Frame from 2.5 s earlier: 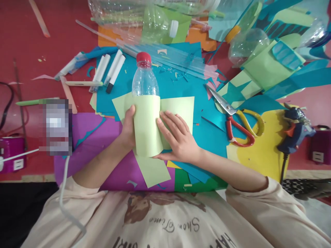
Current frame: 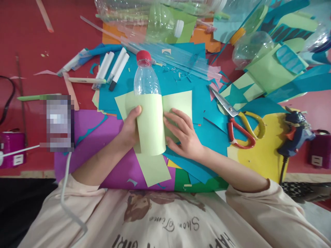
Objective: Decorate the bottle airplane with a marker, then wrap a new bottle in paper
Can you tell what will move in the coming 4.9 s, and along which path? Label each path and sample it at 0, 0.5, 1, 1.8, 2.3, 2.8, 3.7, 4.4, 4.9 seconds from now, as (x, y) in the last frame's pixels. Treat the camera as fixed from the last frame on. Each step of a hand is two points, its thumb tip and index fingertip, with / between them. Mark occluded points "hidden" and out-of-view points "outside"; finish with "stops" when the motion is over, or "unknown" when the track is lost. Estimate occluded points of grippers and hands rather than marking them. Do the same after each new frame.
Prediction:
clear plastic bottle with red cap: (149, 105) (147, 104) (145, 103) (149, 104) (153, 106) (161, 112) (163, 109) (161, 108) (159, 107)
light green paper sheet: (158, 122) (157, 121) (158, 120) (160, 121) (164, 124) (165, 134) (162, 130) (163, 128) (161, 127)
left hand: (141, 104)/(155, 109) (141, 104)/(154, 111) (141, 103)/(152, 104) (145, 107)/(149, 107) (152, 112)/(156, 104) (163, 120)/(161, 106) (161, 115)/(162, 106) (160, 116)/(164, 108) (158, 113)/(163, 110)
right hand: (166, 138)/(159, 120) (168, 135)/(162, 129) (162, 144)/(156, 128) (184, 108)/(190, 103) (183, 114)/(192, 127) (176, 128)/(182, 138) (174, 121)/(181, 131) (175, 120)/(181, 129) (177, 118)/(183, 128)

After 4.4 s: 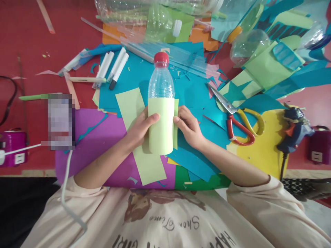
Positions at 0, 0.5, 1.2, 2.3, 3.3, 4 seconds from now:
clear plastic bottle with red cap: (161, 105) (158, 105) (157, 103) (152, 101) (155, 101) (156, 102)
light green paper sheet: (162, 125) (161, 124) (160, 121) (156, 120) (159, 121) (159, 121)
dark blue hot glue gun: (294, 127) (294, 127) (294, 127) (209, 97) (210, 101) (210, 101)
left hand: (160, 112)/(164, 105) (157, 110)/(163, 108) (154, 107)/(160, 109) (152, 104)/(155, 105) (155, 106)/(159, 108) (156, 106)/(160, 107)
right hand: (174, 117)/(181, 126) (176, 115)/(182, 125) (276, 129)/(305, 140) (200, 113)/(196, 110) (198, 113)/(200, 117) (198, 114)/(201, 117)

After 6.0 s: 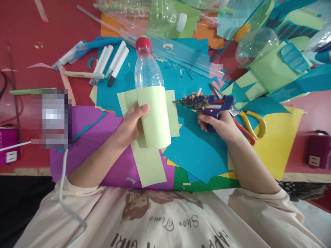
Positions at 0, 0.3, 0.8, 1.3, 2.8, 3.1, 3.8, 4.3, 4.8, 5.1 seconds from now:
clear plastic bottle with red cap: (152, 96) (151, 94) (148, 91) (145, 89) (136, 82) (134, 81) (131, 78) (133, 79) (129, 76) (126, 74)
light green paper sheet: (156, 116) (155, 115) (153, 112) (151, 110) (145, 104) (144, 103) (142, 100) (143, 101) (140, 98) (138, 96)
dark blue hot glue gun: (209, 106) (208, 107) (207, 108) (207, 110) (204, 113) (204, 113) (203, 114) stops
left hand: (150, 102)/(156, 101) (149, 101)/(155, 100) (146, 97)/(153, 98) (142, 95)/(151, 96) (135, 89)/(145, 91) (133, 88)/(144, 90) (129, 87)/(140, 86) (132, 88)/(141, 89) (126, 86)/(138, 84) (122, 82)/(134, 81)
right hand: (196, 116)/(201, 120) (196, 119)/(201, 120) (195, 119)/(201, 122) (194, 121)/(200, 122) (194, 124)/(198, 120) stops

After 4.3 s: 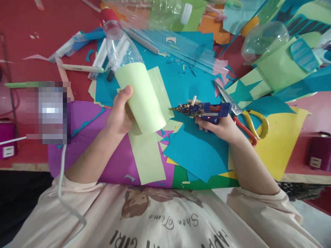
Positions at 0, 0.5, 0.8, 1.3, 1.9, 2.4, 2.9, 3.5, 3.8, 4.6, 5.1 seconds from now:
clear plastic bottle with red cap: (133, 74) (129, 70) (126, 67) (124, 66) (113, 64) (135, 76) (144, 85) (151, 90) (152, 92) (152, 95) (159, 107)
light green paper sheet: (144, 97) (140, 94) (138, 92) (137, 91) (131, 87) (146, 100) (150, 108) (154, 114) (155, 114) (152, 115) (154, 124)
dark blue hot glue gun: (205, 112) (205, 112) (204, 113) (204, 114) (209, 108) (312, 138) (309, 140) (305, 142) stops
left hand: (132, 83)/(142, 84) (126, 81)/(139, 80) (122, 76)/(134, 76) (119, 74)/(132, 73) (109, 74)/(128, 77) (131, 85)/(143, 85) (139, 93)/(149, 93) (144, 96)/(159, 100) (148, 96)/(163, 99) (144, 94)/(163, 102) (151, 102)/(169, 113)
right hand: (195, 123)/(198, 122) (196, 123)/(198, 122) (195, 124)/(197, 122) (194, 124)/(197, 122) (197, 119)/(200, 119) (292, 141)/(301, 146) unknown

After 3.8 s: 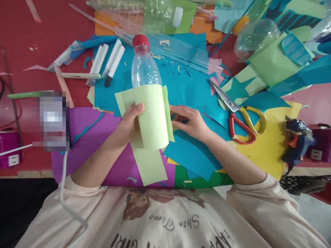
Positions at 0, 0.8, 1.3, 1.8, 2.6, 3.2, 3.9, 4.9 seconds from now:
clear plastic bottle with red cap: (149, 95) (149, 98) (157, 109) (159, 109) (155, 105) (153, 102) stops
light green paper sheet: (153, 116) (150, 117) (153, 126) (154, 126) (152, 121) (150, 118) stops
left hand: (145, 100)/(160, 101) (140, 97)/(160, 104) (148, 104)/(167, 114) (148, 103)/(166, 117) (145, 99)/(166, 113) (142, 97)/(164, 106) (141, 93)/(164, 104) (141, 97)/(161, 105)
right hand: (170, 124)/(161, 110) (171, 130)/(160, 114) (177, 126)/(162, 115) (176, 124)/(166, 105) (170, 140)/(156, 129) (167, 151)/(155, 140) (166, 152)/(155, 147) (163, 152)/(155, 149)

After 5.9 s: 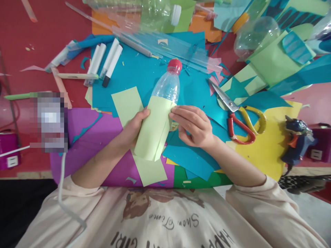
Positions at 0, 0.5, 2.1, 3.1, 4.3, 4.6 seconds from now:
clear plastic bottle with red cap: (159, 111) (159, 109) (133, 87) (154, 99) (160, 92) (179, 60)
light green paper sheet: (154, 128) (154, 127) (138, 106) (157, 119) (166, 109) (183, 67)
left hand: (152, 106)/(162, 117) (151, 107)/(162, 111) (121, 91)/(140, 92) (140, 107)/(156, 104) (130, 96)/(149, 92) (134, 99)/(132, 87)
right hand: (179, 129)/(167, 116) (178, 126)/(169, 110) (169, 140)/(156, 135) (169, 132)/(161, 112) (176, 127)/(171, 99) (184, 112)/(201, 76)

